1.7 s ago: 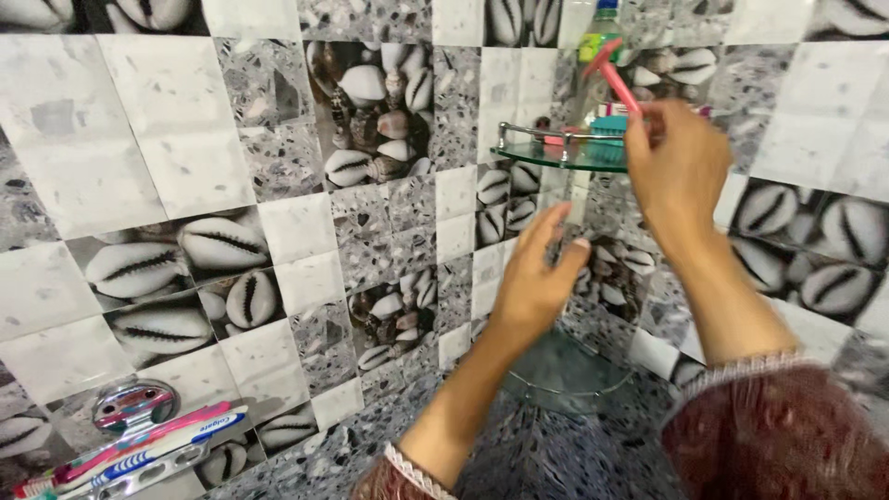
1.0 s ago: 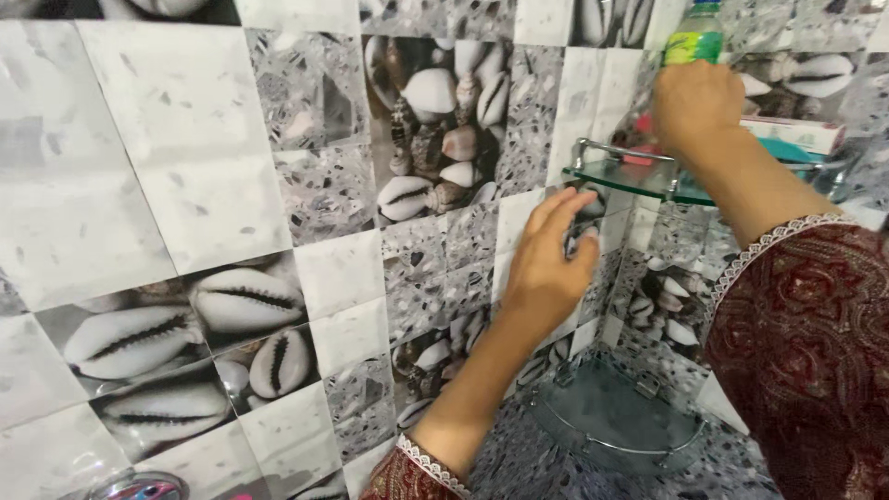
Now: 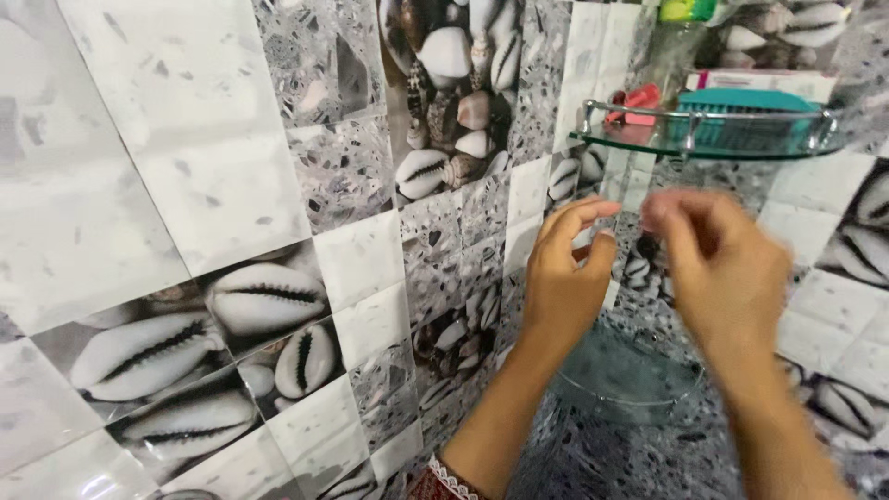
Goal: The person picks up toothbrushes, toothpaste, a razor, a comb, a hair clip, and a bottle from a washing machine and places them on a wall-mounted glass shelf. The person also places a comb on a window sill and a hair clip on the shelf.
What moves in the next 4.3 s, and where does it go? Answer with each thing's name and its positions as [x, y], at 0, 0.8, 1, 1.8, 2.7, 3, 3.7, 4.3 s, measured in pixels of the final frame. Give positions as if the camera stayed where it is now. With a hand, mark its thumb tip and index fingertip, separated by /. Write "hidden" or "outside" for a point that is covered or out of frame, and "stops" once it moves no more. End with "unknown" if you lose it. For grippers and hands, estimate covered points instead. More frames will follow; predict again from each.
left hand: [603, 234]/[612, 205] outside outside unknown
right hand: [668, 207]/[668, 202] outside outside unknown

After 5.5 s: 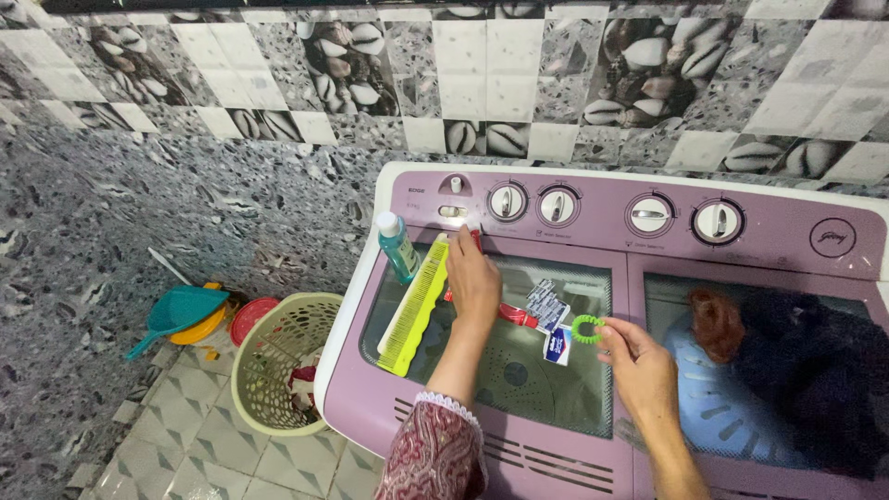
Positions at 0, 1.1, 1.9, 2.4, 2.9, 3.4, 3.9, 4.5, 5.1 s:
teal Colgate toothpaste tube: [475, 233] [484, 262] stops
green spiral hair tie: [588, 329] [521, 338] [683, 399] outside outside outside outside outside hidden
blue and white razor blade packet: [557, 346] [571, 337] [592, 343] [592, 343] [592, 343] [592, 343] [592, 343] [592, 343] [584, 342]
left hand: [483, 253]/[467, 226] [511, 331]/[515, 334] [665, 363]/[674, 385] outside outside outside outside outside [556, 346]/[560, 337]
right hand: [607, 330]/[603, 321] [562, 351]/[588, 314] [712, 408]/[696, 398] outside outside outside outside outside [599, 357]/[608, 355]

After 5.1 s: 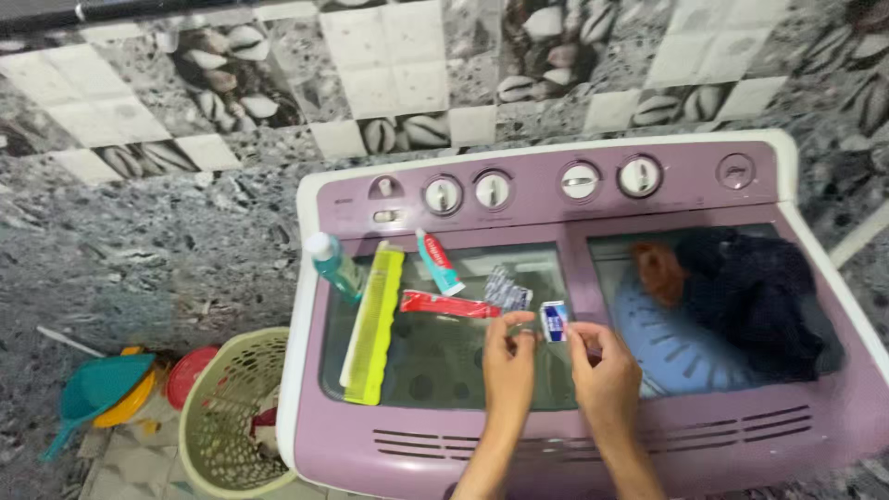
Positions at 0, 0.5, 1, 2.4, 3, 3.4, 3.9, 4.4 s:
blue and white razor blade packet: [554, 322] [553, 313] [508, 337] [482, 339] [483, 339] [484, 338] [492, 332] [529, 330]
blue and white razor blade packet: [515, 299] [515, 299] [515, 299] [523, 308] [524, 310] [525, 310] [498, 346] [532, 346]
left hand: [527, 332]/[529, 321] [501, 345]/[507, 339] [505, 340]/[509, 337] [482, 333]/[483, 318] [484, 336]/[488, 322] [485, 334]/[490, 323] [475, 328]/[503, 334] [527, 347]/[536, 334]
right hand: [570, 332]/[577, 328] [564, 328]/[570, 316] [520, 349]/[519, 341] [529, 330]/[539, 307] [529, 286]/[535, 270] [524, 312]/[532, 293] [503, 336]/[507, 324] [592, 339]/[594, 325]

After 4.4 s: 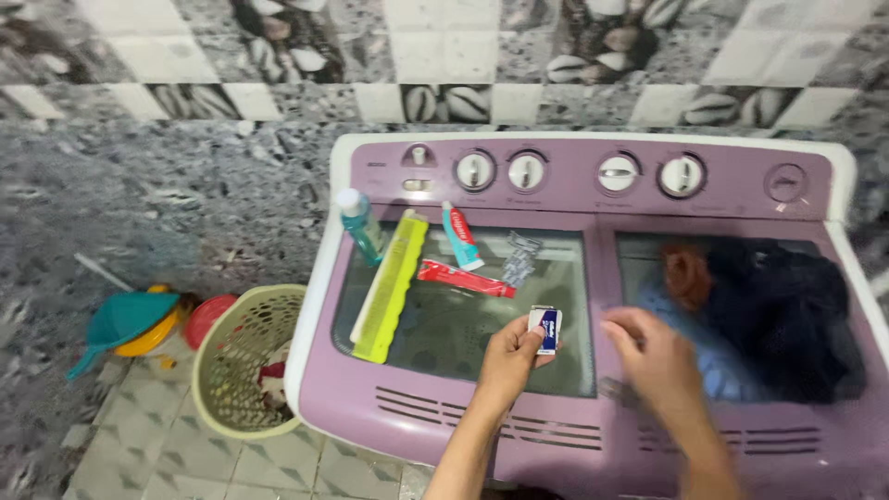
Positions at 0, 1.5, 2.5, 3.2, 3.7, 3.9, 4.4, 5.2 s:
blue and white razor blade packet: [545, 314] [490, 318] hidden hidden hidden hidden hidden hidden
blue and white razor blade packet: [545, 331] [501, 322] [607, 331] [703, 400] outside hidden hidden hidden
left hand: [539, 331]/[551, 320] [493, 321]/[504, 309] [590, 340]/[593, 324] [668, 405]/[665, 389] outside unknown
right hand: [607, 331]/[612, 318] [528, 263]/[531, 258] [619, 330]/[615, 324] [698, 430]/[721, 427] outside unknown

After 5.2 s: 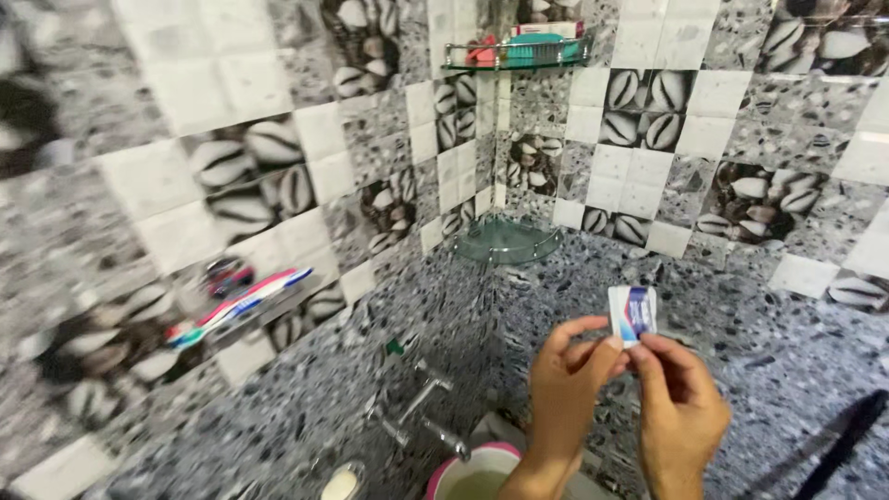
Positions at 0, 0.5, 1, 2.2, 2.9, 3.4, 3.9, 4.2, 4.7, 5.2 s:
blue and white razor blade packet: [633, 314] [611, 92] [559, 66] hidden hidden hidden hidden hidden hidden hidden
left hand: [609, 344]/[603, 326] [614, 124]/[607, 99] [589, 87]/[570, 60] [516, 212]/[508, 200] unknown
right hand: [641, 357]/[647, 341] [626, 112]/[620, 105] [579, 63]/[571, 61] [504, 206]/[492, 202] unknown

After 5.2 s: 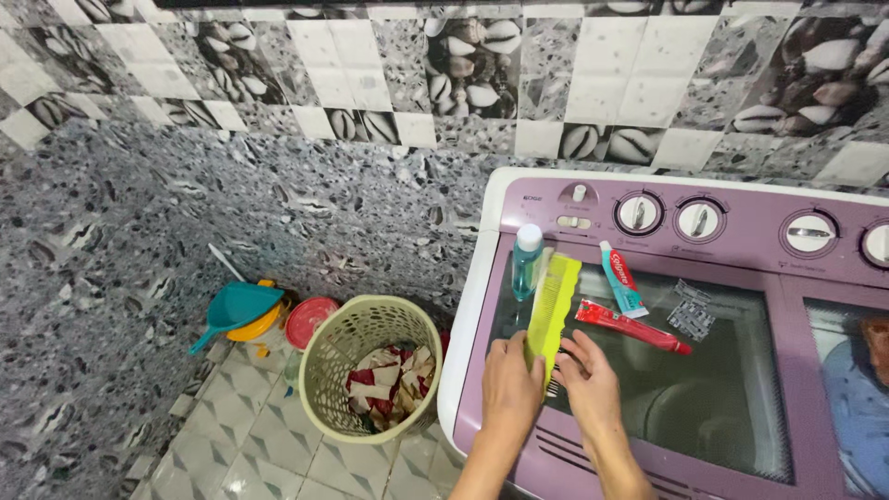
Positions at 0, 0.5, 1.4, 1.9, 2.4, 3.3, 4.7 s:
yellow-green comb: [553, 314] [548, 333] [296, 224] [217, 18] outside outside outside
cream white comb: [539, 285] [539, 285] [539, 285] hidden hidden hidden [553, 320]
left hand: [539, 361]/[523, 331] [548, 377]/[536, 358] [306, 264]/[268, 239] [232, 176]/[231, 168] [189, 42]/[183, 22] outside [534, 349]/[545, 337]
right hand: [562, 358]/[576, 333] [592, 361]/[593, 350] [339, 273]/[342, 253] [267, 31]/[260, 30] outside outside [553, 372]/[579, 363]

